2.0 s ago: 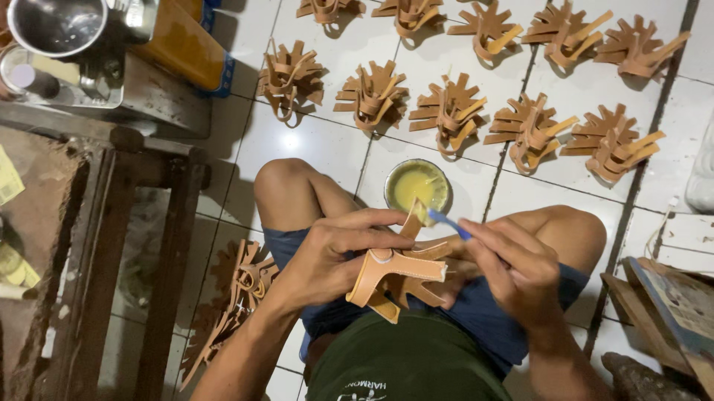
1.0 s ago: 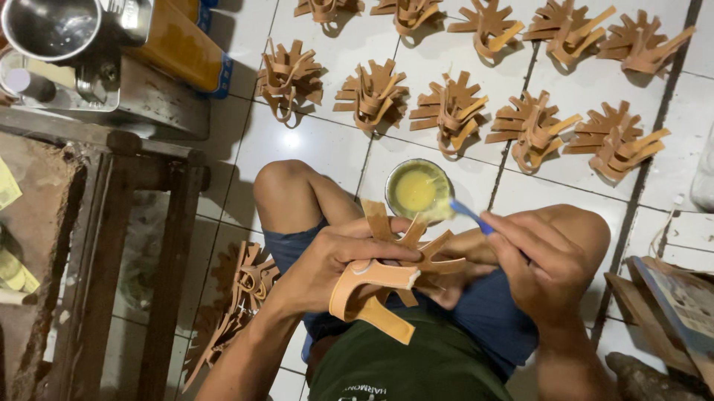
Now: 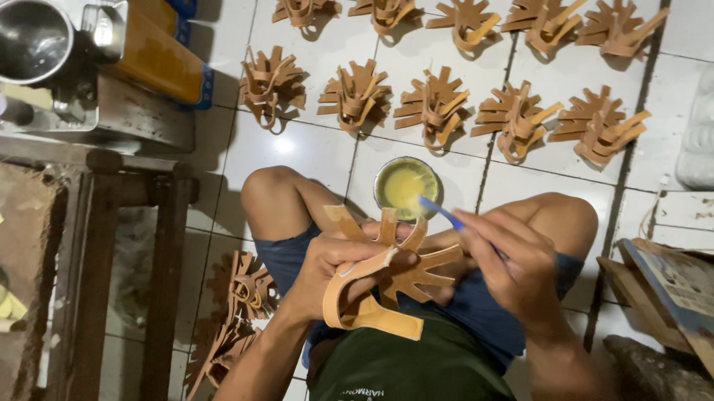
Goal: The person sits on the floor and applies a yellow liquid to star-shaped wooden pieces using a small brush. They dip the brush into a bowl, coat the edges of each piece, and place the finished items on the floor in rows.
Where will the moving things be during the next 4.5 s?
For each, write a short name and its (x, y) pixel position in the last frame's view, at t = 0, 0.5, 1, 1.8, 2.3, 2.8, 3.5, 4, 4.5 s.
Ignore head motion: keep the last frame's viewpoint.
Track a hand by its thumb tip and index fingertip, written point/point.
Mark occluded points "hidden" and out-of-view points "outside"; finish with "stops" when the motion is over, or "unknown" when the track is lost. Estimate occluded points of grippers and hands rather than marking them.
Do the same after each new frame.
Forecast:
blue toothbrush: (445, 215) (506, 192) (446, 204) (453, 206) (436, 200) (457, 210) (450, 195) (430, 201) (436, 198)
tan star-shaped sandal upper: (390, 267) (420, 240) (396, 258) (377, 252) (370, 250) (373, 248) (380, 244) (375, 236) (371, 236)
left hand: (385, 276)/(401, 257) (362, 252)/(361, 205) (396, 276)/(405, 259) (381, 260)/(396, 226) (370, 255)/(381, 233) (377, 253)/(388, 234) (385, 250)/(391, 243) (373, 236)/(382, 238) (372, 241)/(381, 235)
right hand: (471, 232)/(461, 214) (475, 218)/(475, 211) (455, 236)/(447, 215) (475, 226)/(466, 212) (449, 217)/(446, 203) (474, 225)/(465, 211) (457, 219)/(444, 204) (445, 224)/(439, 210) (446, 222)/(437, 207)

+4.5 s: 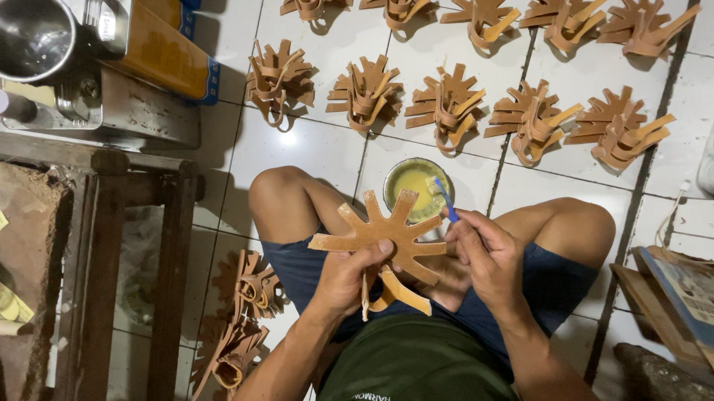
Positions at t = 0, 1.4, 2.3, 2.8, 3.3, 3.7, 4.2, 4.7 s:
blue toothbrush: (448, 202) (438, 204) (460, 216) (456, 221) (459, 208) (465, 235) (467, 220) (489, 214)
tan star-shaped sandal upper: (382, 239) (387, 243) (359, 234) (358, 237) (362, 247) (361, 231) (362, 228) (354, 219)
left hand: (382, 245)/(391, 239) (387, 247)/(394, 244) (365, 240)/(375, 229) (362, 245)/(369, 209) (364, 250)/(377, 215) (353, 227)/(371, 205) (349, 228)/(376, 213) (356, 227)/(372, 227)
right hand: (458, 226)/(450, 211) (449, 228)/(442, 213) (475, 240)/(466, 219) (470, 239)/(459, 218) (479, 225)/(470, 209) (485, 250)/(475, 230) (487, 243)/(478, 222) (506, 234)/(495, 214)

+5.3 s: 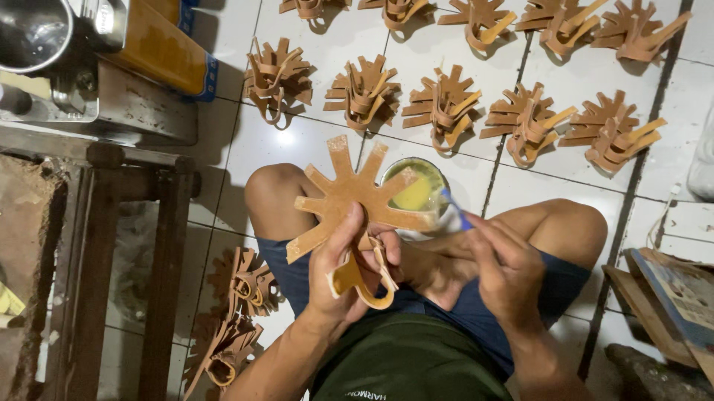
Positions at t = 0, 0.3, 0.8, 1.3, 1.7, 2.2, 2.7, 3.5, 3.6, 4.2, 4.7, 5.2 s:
blue toothbrush: (459, 212) (450, 205) (426, 191) (508, 225) (463, 239) (487, 190) (408, 239) (600, 153) (661, 123) outside (570, 147) (464, 182)
tan star-shaped sandal upper: (355, 209) (353, 212) (298, 217) (343, 199) (319, 216) (322, 204) (358, 159) (665, 49) outside outside (660, 28) (660, 28)
left hand: (346, 206)/(391, 234) (346, 210)/(383, 232) (341, 239)/(348, 222) (394, 222)/(387, 214) (387, 228)/(377, 219) (372, 216)/(377, 216) (365, 187)/(398, 186) (309, 202)/(303, 201) (303, 192)/(297, 192) (315, 154)/(308, 152) (304, 180)/(298, 173) (159, 260)/(161, 256)
right hand: (481, 241)/(474, 220) (466, 222)/(463, 208) (441, 205)/(441, 200) (525, 247)/(526, 235) (481, 241)/(466, 222) (481, 210)/(482, 192) (410, 241)/(402, 221) (578, 147)/(589, 144) (634, 119)/(634, 123) outside (556, 140)/(550, 150) (449, 186)/(445, 181)

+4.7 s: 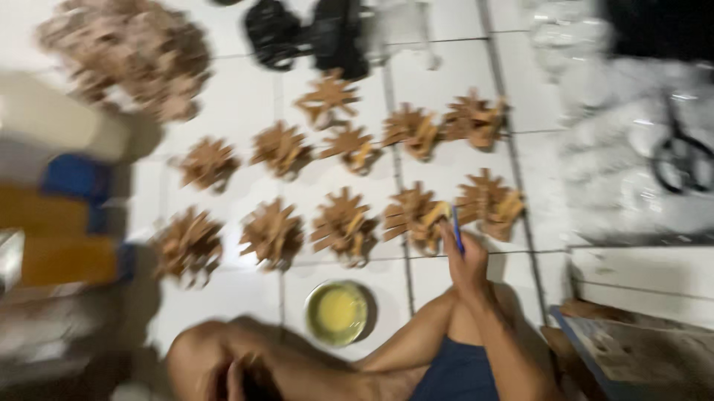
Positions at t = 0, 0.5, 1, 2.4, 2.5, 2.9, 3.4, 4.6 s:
blue toothbrush: (456, 229) (383, 283) (396, 283) (358, 356) (334, 359) (359, 362) (399, 315) (378, 325)
left hand: (227, 335)/(221, 329) outside outside (282, 395)/(297, 364) outside/(296, 368) (290, 400)/(303, 369) outside outside
right hand: (442, 227)/(443, 234) (372, 291)/(369, 285) (384, 295)/(382, 287) (375, 368)/(363, 351) (357, 366)/(343, 349) (374, 374)/(360, 358) (414, 340)/(405, 324) (397, 348)/(388, 329)

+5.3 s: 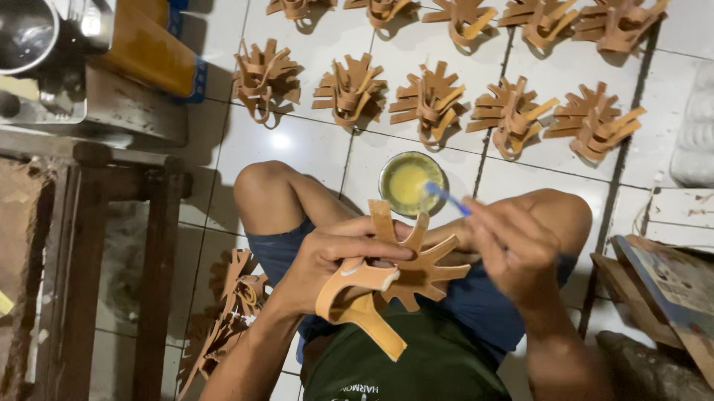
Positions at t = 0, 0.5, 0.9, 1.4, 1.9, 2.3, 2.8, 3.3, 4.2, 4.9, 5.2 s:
blue toothbrush: (452, 200) (467, 226) (454, 208) (506, 212) (445, 224) (475, 209) (453, 226) (496, 181) (464, 232) (458, 218) (454, 210)
tan star-shaped sandal upper: (393, 273) (384, 265) (391, 269) (414, 247) (384, 265) (376, 251) (375, 256) (364, 253) (367, 237) (366, 222) (366, 227)
left hand: (389, 287)/(402, 253) (366, 259)/(390, 245) (372, 263)/(398, 255) (331, 245)/(345, 215) (390, 273)/(403, 253) (382, 260)/(392, 230) (380, 261)/(399, 227) (369, 255)/(382, 223) (371, 235)/(382, 198) (346, 215)/(353, 189) (345, 217)/(354, 191)
right hand: (485, 222)/(480, 203) (486, 236)/(483, 218) (482, 229)/(481, 208) (471, 231)/(466, 228) (472, 231)/(462, 213) (496, 227)/(490, 204) (476, 239)/(466, 219) (513, 204)/(506, 186) (478, 246)/(474, 223) (475, 239)/(471, 220) (478, 234)/(469, 214)

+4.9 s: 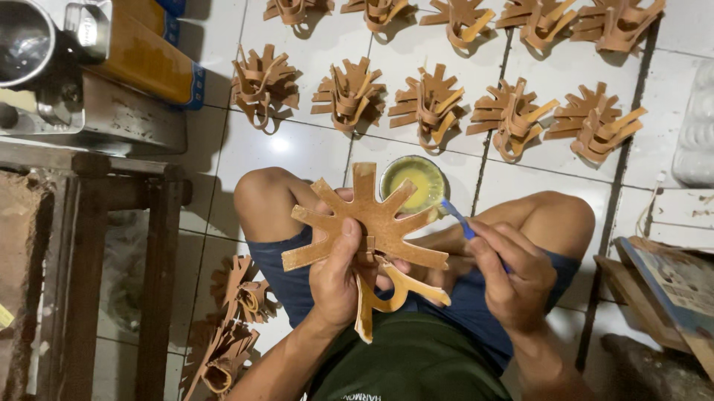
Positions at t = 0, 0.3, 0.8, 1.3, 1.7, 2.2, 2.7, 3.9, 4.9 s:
blue toothbrush: (461, 222) (457, 214) (471, 239) (461, 220) (466, 195) (453, 225) (439, 202) (458, 203) (431, 208)
tan star-shaped sandal upper: (368, 228) (368, 233) (355, 213) (354, 214) (350, 213) (328, 211) (316, 213) (325, 206) (343, 206)
left hand: (348, 222)/(354, 195) (347, 224)/(356, 196) (357, 215)/(395, 232) (361, 220)/(393, 235) (355, 219)/(385, 225) (371, 236)/(359, 190) (360, 255)/(356, 226) (371, 239)/(358, 224) (368, 233)/(373, 220)
right hand: (478, 243)/(474, 224) (482, 238)/(471, 217) (489, 253)/(483, 235) (479, 238)/(475, 219) (489, 220)/(482, 199) (474, 245)/(466, 227) (451, 218)/(449, 201) (477, 224)/(471, 204) (445, 225)/(442, 210)

